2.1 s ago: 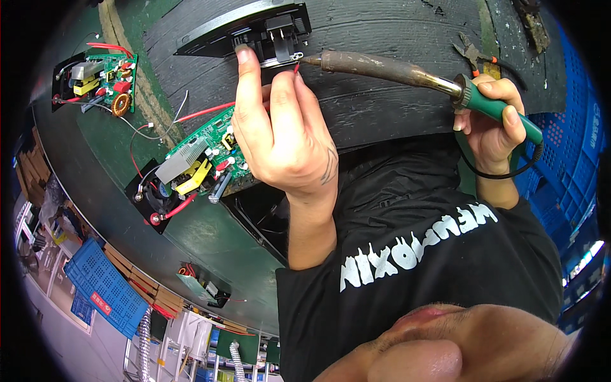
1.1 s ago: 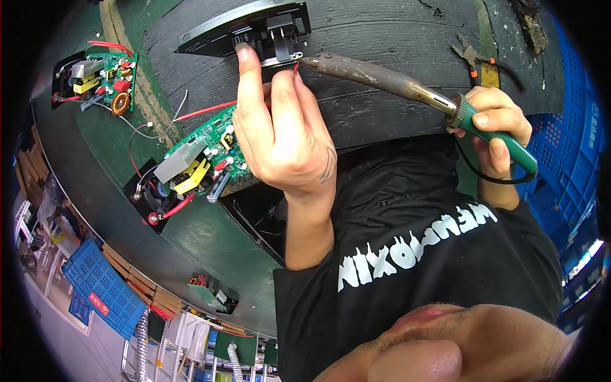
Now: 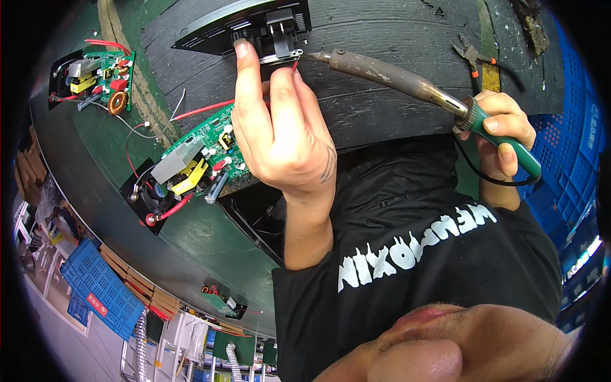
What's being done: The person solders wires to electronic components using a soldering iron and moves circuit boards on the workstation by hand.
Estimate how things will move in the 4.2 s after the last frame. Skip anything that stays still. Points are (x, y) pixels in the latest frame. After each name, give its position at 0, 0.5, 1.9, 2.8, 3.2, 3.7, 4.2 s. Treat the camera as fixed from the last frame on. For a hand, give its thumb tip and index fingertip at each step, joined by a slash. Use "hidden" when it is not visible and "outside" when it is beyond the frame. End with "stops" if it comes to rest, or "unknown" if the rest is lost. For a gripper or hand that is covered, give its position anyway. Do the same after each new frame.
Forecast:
green-handled soldering iron: (439, 96) (440, 94) (508, 42) (517, 64) (497, 45) (518, 61) (517, 74)
green circuit board with red wires: (223, 301) (223, 301) (223, 301) (247, 312) (232, 328) (172, 283) (168, 258)
left hand: (292, 73)/(283, 70) (294, 74)/(285, 71) (173, 264)/(164, 262) (244, 304)/(245, 307) (216, 346)/(225, 342) (179, 297)/(187, 306) (214, 236)/(210, 243)
right hand: (508, 157)/(485, 122) (510, 153)/(489, 120) (558, 104)/(539, 69) (556, 123)/(539, 82) (545, 98)/(523, 60) (560, 124)/(544, 83) (560, 129)/(547, 90)

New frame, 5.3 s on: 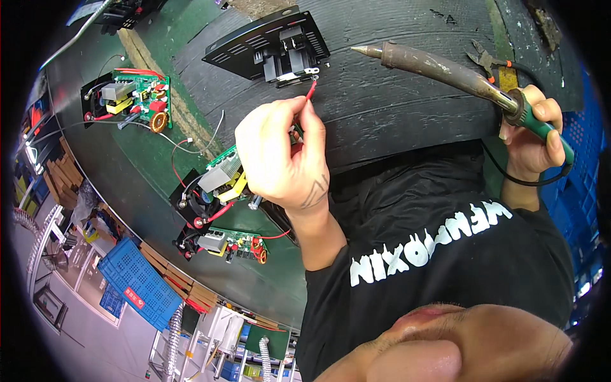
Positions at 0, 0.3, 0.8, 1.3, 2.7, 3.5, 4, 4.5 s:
green-handled soldering iron: (482, 88) (482, 88) (472, 103) (457, 110) (450, 103) (448, 101) (450, 102) (457, 100)
black socket panel: (270, 50) (269, 48) (270, 59) (272, 60) (275, 70) stops
left hand: (306, 103)/(300, 96) (312, 102)/(306, 97) (315, 104)/(307, 103) (315, 105)/(308, 107) (316, 104)/(311, 100) (317, 107)/(308, 99) unknown
right hand: (560, 144)/(534, 103) (560, 146)/(534, 104) (554, 158)/(528, 120) (537, 167)/(510, 133) (530, 139)/(499, 111) (529, 136)/(498, 108) (531, 140)/(501, 111) (537, 142)/(507, 111)

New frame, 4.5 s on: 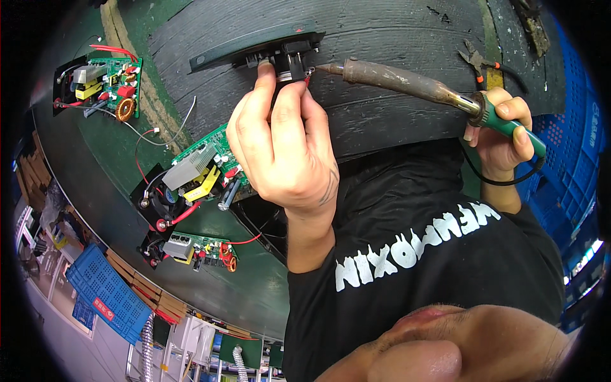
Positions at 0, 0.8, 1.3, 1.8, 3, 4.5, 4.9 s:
green-handled soldering iron: (447, 96) (485, 90) (497, 102) (509, 96) (471, 87) (524, 111) (522, 103)
black socket panel: (260, 52) (258, 36) (258, 36) (77, 227) hidden hidden hidden
green circuit board with red wires: (194, 174) (194, 174) (218, 170) (105, 286) hidden hidden hidden
green circuit board with red wires: (190, 249) (190, 249) (190, 249) (190, 249) (197, 258) (225, 187) (225, 187)
left hand: (300, 92)/(292, 80) (218, 152)/(200, 138) (202, 168)/(184, 147) (99, 305)/(87, 297) (192, 257)/(175, 243) outside/(94, 19) (67, 72)/(70, 73)
right hand: (527, 139)/(498, 108) (544, 144)/(523, 108) (548, 156)/(531, 119) (556, 161)/(543, 122) (546, 150)/(522, 107) (556, 168)/(549, 134) (556, 156)/(547, 124)

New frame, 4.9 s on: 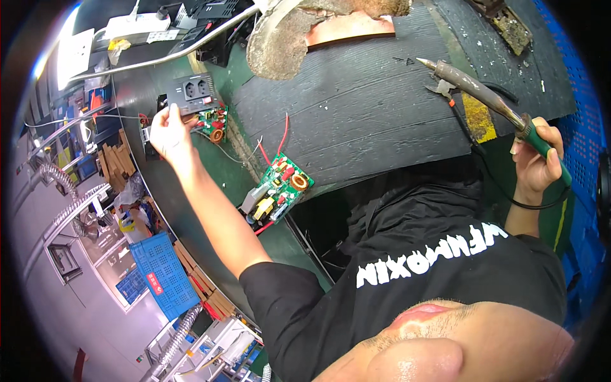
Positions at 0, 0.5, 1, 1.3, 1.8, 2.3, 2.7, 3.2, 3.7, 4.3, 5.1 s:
green-handled soldering iron: (506, 112) (506, 107) (508, 106) (504, 104) (496, 101) (494, 98) (489, 97) (473, 115) (463, 114) (421, 127) (403, 125)
black socket panel: (191, 95) (290, 127) (315, 124) (305, 103) (297, 95) (292, 95) (292, 95) (292, 95) (295, 94) (297, 93) (301, 93)
silver solder wire: (243, 160) (243, 160) (243, 160) (243, 160) (243, 160) (243, 160) (253, 144) (305, 137) (304, 123) (301, 127) (300, 131)
left hand: (175, 103)/(176, 103) (275, 115)/(271, 103) (295, 108)/(296, 109) (282, 95)/(281, 102) (267, 89)/(271, 84) (247, 112)/(241, 97) (246, 162)/(241, 157) (296, 152)/(293, 146) (297, 132)/(297, 128) (296, 137)/(297, 134) (294, 140)/(293, 137)
right hand: (556, 157)/(537, 124) (558, 158)/(538, 122) (560, 157)/(541, 121) (557, 154)/(536, 118) (552, 149)/(530, 111) (552, 147)/(529, 111) (549, 144)/(523, 107) (535, 158)/(507, 121) (530, 158)/(502, 123) (491, 150)/(461, 127) (466, 143)/(437, 123)

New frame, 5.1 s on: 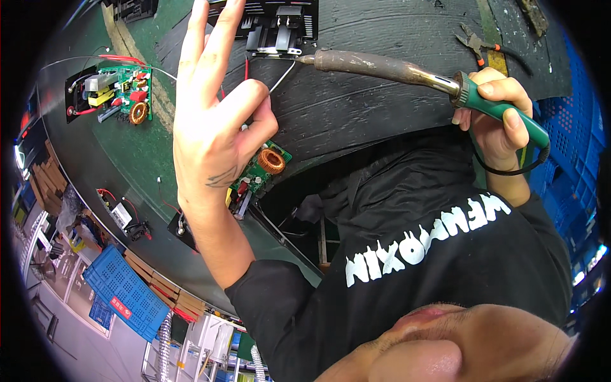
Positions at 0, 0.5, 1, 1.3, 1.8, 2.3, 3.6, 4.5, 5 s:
green-handled soldering iron: (430, 79) (429, 78) (429, 79) (438, 79) (440, 76) (441, 76) (432, 81) (447, 79) (445, 56)
black socket panel: (271, 23) (272, 23) (272, 23) (265, 25) (263, 29) (263, 29) (271, 29) (267, 31) (266, 47)
silver solder wire: (281, 79) (281, 80) (279, 81) (275, 81) (277, 77) (273, 78) (272, 80) (261, 74) (148, 174)
left hand: (260, 98)/(260, 93) (259, 107)/(248, 101) (260, 106)/(248, 101) (251, 110)/(239, 104) (250, 105)/(242, 96) (253, 105)/(241, 95) (243, 109)/(233, 98) (251, 104)/(239, 94) (133, 212)/(129, 199)
right hand: (517, 117)/(480, 85) (517, 117)/(480, 85) (518, 120)/(481, 86) (526, 125)/(490, 87) (531, 127)/(494, 85) (532, 124)/(496, 85) (527, 125)/(488, 87) (537, 129)/(501, 89) (539, 116)/(507, 73)

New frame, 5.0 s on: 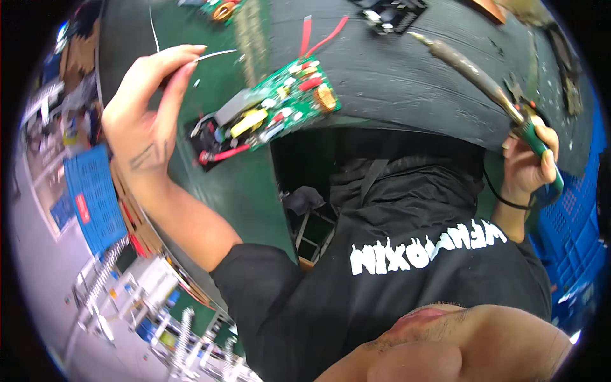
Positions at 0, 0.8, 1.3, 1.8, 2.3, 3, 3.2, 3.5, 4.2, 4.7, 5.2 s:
green-handled soldering iron: (496, 94) (536, 97) (557, 101) (535, 58) (534, 56) (538, 69) (540, 88) (528, 91) (525, 109) stops
green circuit board with red wires: (265, 113) (265, 113) (265, 113) (265, 113) (265, 113) (265, 113) (265, 113) (265, 113) (289, 104) (297, 109) (264, 109)
silver solder wire: (208, 56) (192, 57) (182, 58) hidden hidden hidden (206, 44) stops
green circuit board with red wires: (170, 203) (170, 203) (179, 213) (186, 221) (184, 227) (203, 232) (224, 221) (227, 203) (242, 166) stops
left hand: (185, 65)/(190, 52) (333, 243)/(319, 247) (158, 170)/(157, 144) (178, 235)/(173, 238) (181, 224)/(177, 227) (190, 233)/(187, 227) (211, 213)/(210, 209) (217, 193)/(214, 185) (317, 68)/(316, 51) (334, 60)/(337, 46) (367, 63)/(369, 53)
right hand: (553, 165)/(538, 124) (572, 174)/(563, 132) (587, 185)/(582, 141) (584, 149)/(571, 105) (584, 151)/(573, 107) (583, 159)/(571, 108) (575, 167)/(564, 116) (570, 166)/(558, 117) (565, 180)/(556, 138) stops

